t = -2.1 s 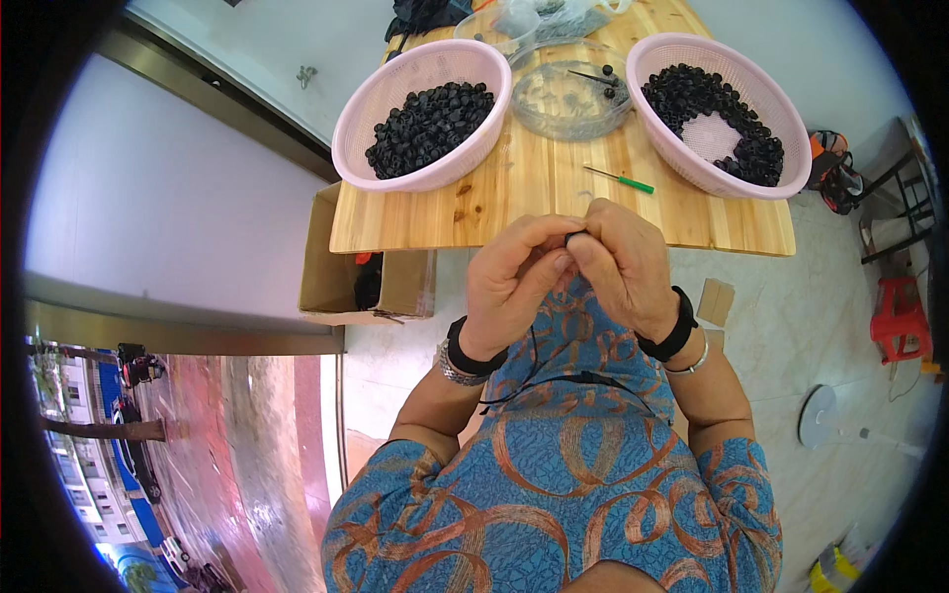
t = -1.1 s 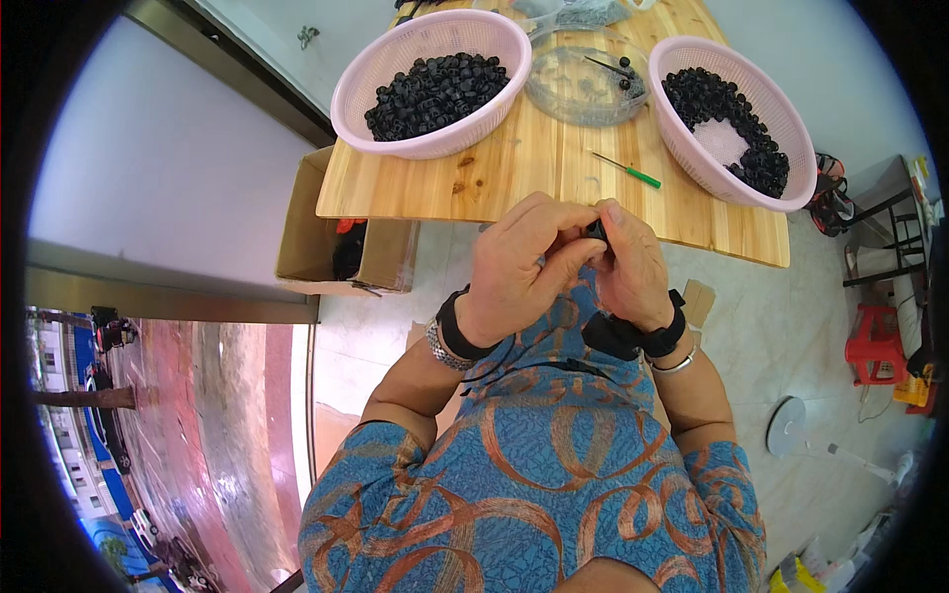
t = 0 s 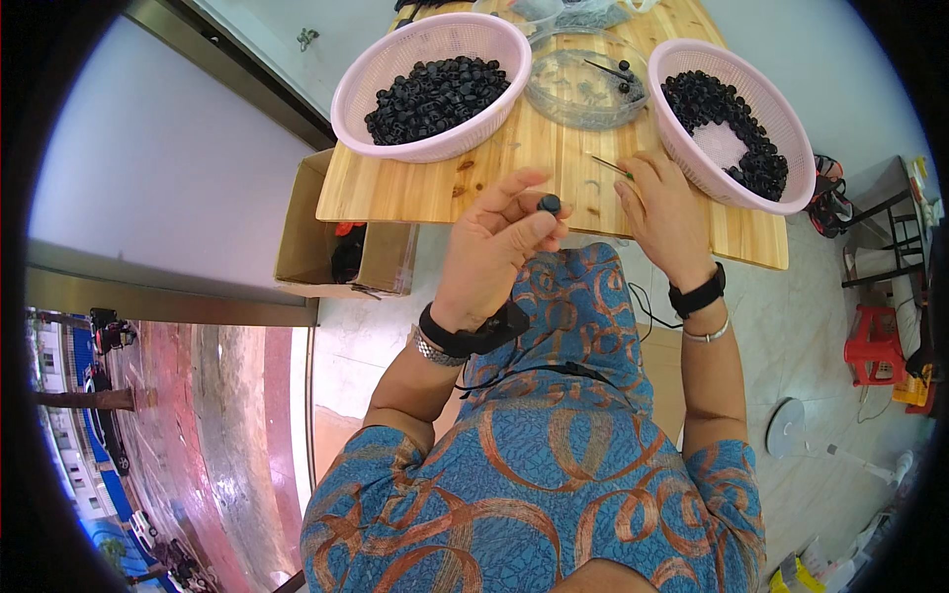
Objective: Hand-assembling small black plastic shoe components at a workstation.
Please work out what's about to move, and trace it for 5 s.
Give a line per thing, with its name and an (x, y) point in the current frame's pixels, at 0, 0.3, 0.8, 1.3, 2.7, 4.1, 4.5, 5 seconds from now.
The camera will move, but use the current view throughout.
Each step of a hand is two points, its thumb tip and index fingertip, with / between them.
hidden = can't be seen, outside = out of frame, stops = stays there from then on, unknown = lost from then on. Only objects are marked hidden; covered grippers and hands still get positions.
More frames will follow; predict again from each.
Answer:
green-handled screwdriver: (623, 172) (627, 179) (609, 222) (612, 234) (583, 199) (600, 203) (618, 190) (635, 178)
black plastic outer cap: (549, 205) (536, 189) (542, 195) (560, 203) (563, 172) (580, 169) (552, 184) (570, 214)
left hand: (544, 218)/(548, 186) (512, 192)/(543, 176) (522, 196)/(550, 180) (547, 209)/(565, 187) (543, 154)/(571, 186) (557, 162)/(582, 177) (526, 163)/(561, 199) (547, 187)/(573, 231)
right hand: (622, 183)/(633, 179) (638, 185)/(637, 182) (617, 227)/(607, 211) (607, 235)/(595, 214) (586, 200)/(573, 173) (605, 203)/(590, 169) (638, 172)/(633, 157) (591, 219)/(590, 186)

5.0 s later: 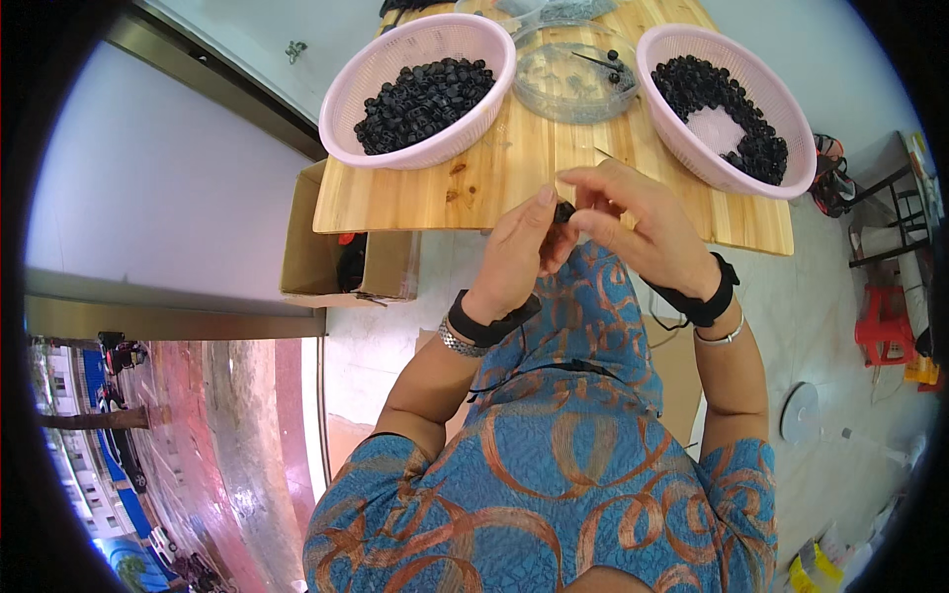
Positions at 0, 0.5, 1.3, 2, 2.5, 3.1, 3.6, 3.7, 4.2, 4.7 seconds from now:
black plastic outer cap: (564, 212) (575, 234) (572, 222) (564, 242) (508, 202) hidden hidden hidden hidden hidden
black plastic inner plunger: hidden hidden (644, 213) (623, 235) (612, 218) (618, 190) (631, 246) (646, 253) (689, 233) (702, 243)
small metal spring: hidden hidden hidden (616, 233) (547, 185) (515, 171) hidden hidden hidden hidden
left hand: (537, 185)/(568, 228) (551, 204)/(579, 259) (554, 193)/(589, 220) (609, 237)/(608, 224) (538, 183)/(538, 181) (509, 161)/(508, 154) (588, 67)/(585, 60) (588, 79)/(585, 70) (573, 84)/(566, 72) (581, 86)/(569, 75)
right hand: (584, 216)/(581, 182) (576, 255)/(600, 229) (660, 196)/(631, 233) (640, 211)/(622, 250) (618, 221)/(606, 225) (619, 201)/(604, 187) (636, 253)/(615, 244) (651, 258)/(628, 249) (700, 243)/(683, 218) (710, 251)/(706, 233)

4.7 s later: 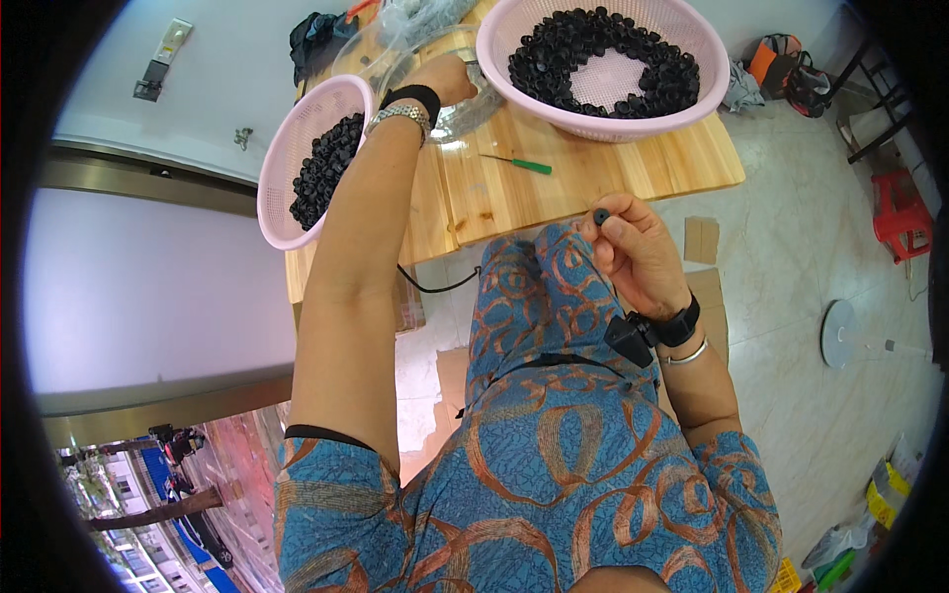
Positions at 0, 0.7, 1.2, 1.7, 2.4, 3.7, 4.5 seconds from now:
black plastic outer cap: hidden hidden hidden hidden (495, 209) (464, 237) (493, 245)
black plastic inner plunger: (601, 216) (541, 172) (522, 186) (521, 202) hidden (530, 228) (548, 227)
small metal spring: hidden (491, 126) (494, 178) (514, 196) hidden (529, 232) (548, 227)
left hand: (471, 92)/(458, 85) (472, 114)/(487, 130) (474, 176)/(485, 186) (494, 190)/(500, 194) (525, 191)/(517, 189) (464, 247)/(472, 208) (500, 262)/(501, 227)
right hand: (613, 221)/(602, 204) (549, 182)/(546, 160) (540, 189)/(527, 173) (536, 197)/(519, 187) (547, 205)/(538, 191) (547, 236)/(534, 210) (572, 222)/(539, 218)

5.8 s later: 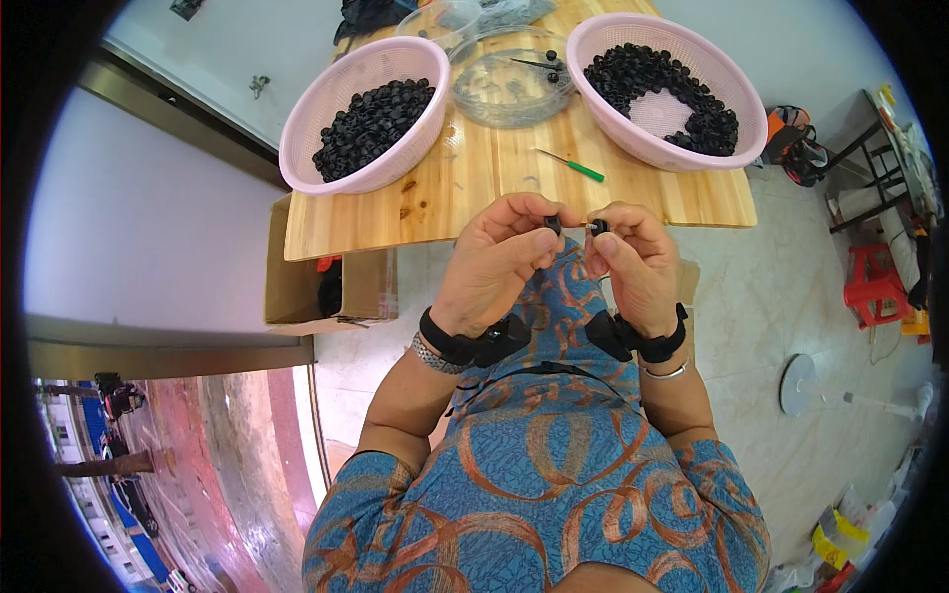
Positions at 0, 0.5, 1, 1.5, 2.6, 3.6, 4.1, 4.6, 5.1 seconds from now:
black plastic inner plunger: (599, 227) (569, 229) (558, 225) (567, 229) hidden hidden hidden hidden hidden
small metal spring: (589, 225) (559, 228) hidden hidden hidden hidden hidden hidden hidden
left hand: (545, 237)/(549, 207) (529, 230)/(538, 196) (528, 231)/(535, 199) (540, 237)/(549, 207) (531, 243)/(550, 220) (534, 231)/(549, 199) (526, 215)/(537, 182) (335, 79)/(341, 64) (430, 33)/(431, 29)
right hand: (602, 240)/(597, 217) (566, 246)/(575, 218) (559, 241)/(574, 217) (572, 247)/(584, 224) (565, 257)/(577, 238) (554, 248)/(558, 218) (554, 234)/(562, 198) (590, 235)/(596, 208) (605, 242)/(610, 223)

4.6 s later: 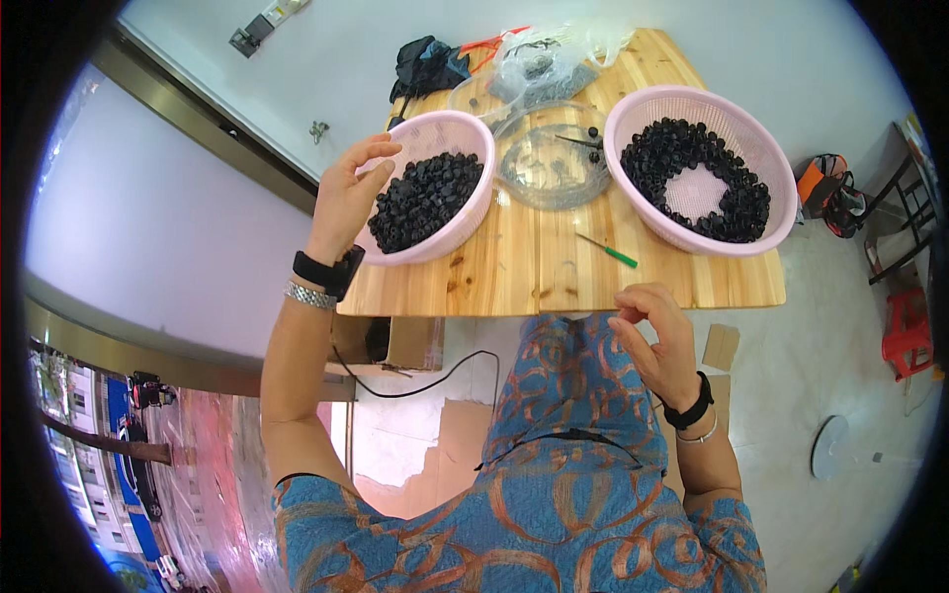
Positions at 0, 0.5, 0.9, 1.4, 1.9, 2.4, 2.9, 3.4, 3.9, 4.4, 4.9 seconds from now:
black plastic inner plunger: hidden hidden hidden hidden hidden hidden (502, 340) (491, 265) (525, 286) (536, 296) (520, 281)
small metal spring: hidden hidden hidden hidden hidden hidden hidden (515, 244) (535, 283) (544, 294) (556, 283)
left hand: (389, 159)/(395, 143) (481, 103)/(482, 98) (492, 120)/(499, 122) (491, 99)/(494, 97) (503, 173)/(512, 162) (497, 349)/(504, 338) (495, 344)/(504, 334) (489, 279)/(490, 251) (529, 295)/(528, 276) (537, 310)/(543, 289) (507, 291)/(523, 271)
right hand: (617, 325)/(624, 299) (632, 329)/(638, 312) (632, 318)/(638, 302) (626, 329)/(631, 311) (587, 174)/(594, 169) (557, 148)/(557, 145) (555, 150)/(559, 149) (523, 249)/(525, 247) (546, 290)/(548, 282) (555, 297)/(555, 285) (571, 286)/(568, 267)

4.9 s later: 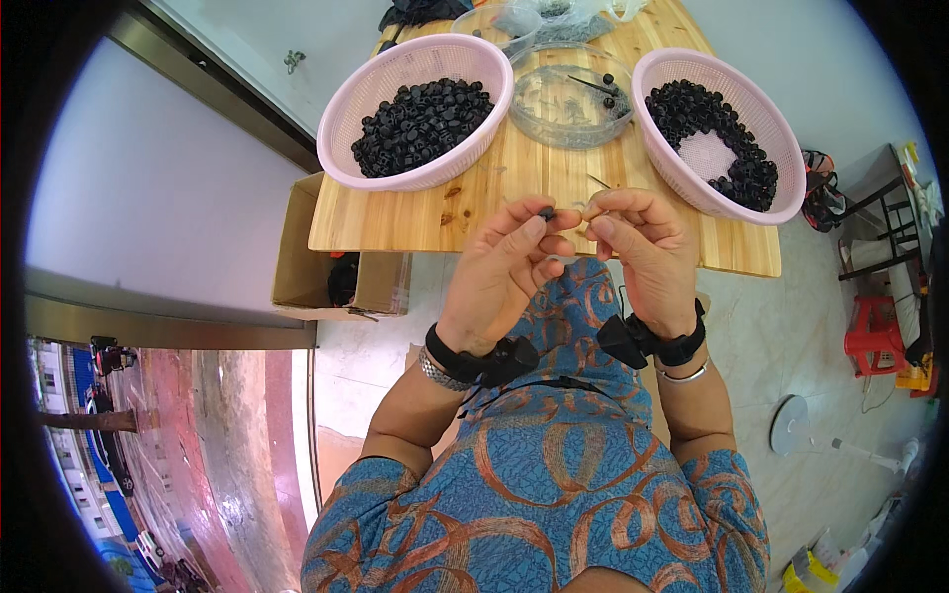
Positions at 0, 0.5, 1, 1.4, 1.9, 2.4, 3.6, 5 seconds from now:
black plastic inner plunger: (546, 213) (545, 209) (566, 218) (575, 230) (592, 238) (658, 239) (751, 293) (737, 270)
small metal spring: (587, 219) (590, 221) (595, 224) (590, 233) (594, 230) (655, 233) (745, 289) (730, 266)
left hand: (532, 223)/(548, 204) (529, 216)/(542, 198) (545, 226)/(557, 205) (557, 241)/(567, 212) (575, 244)/(587, 224) (639, 240)/(654, 230) (684, 130)/(687, 128) (702, 238)/(712, 206)
right hand: (604, 224)/(601, 205) (606, 224)/(596, 200) (607, 235)/(604, 214) (605, 245)/(608, 227) (616, 254)/(623, 226) (656, 257)/(670, 232) (743, 298)/(753, 279) (734, 285)/(741, 256)

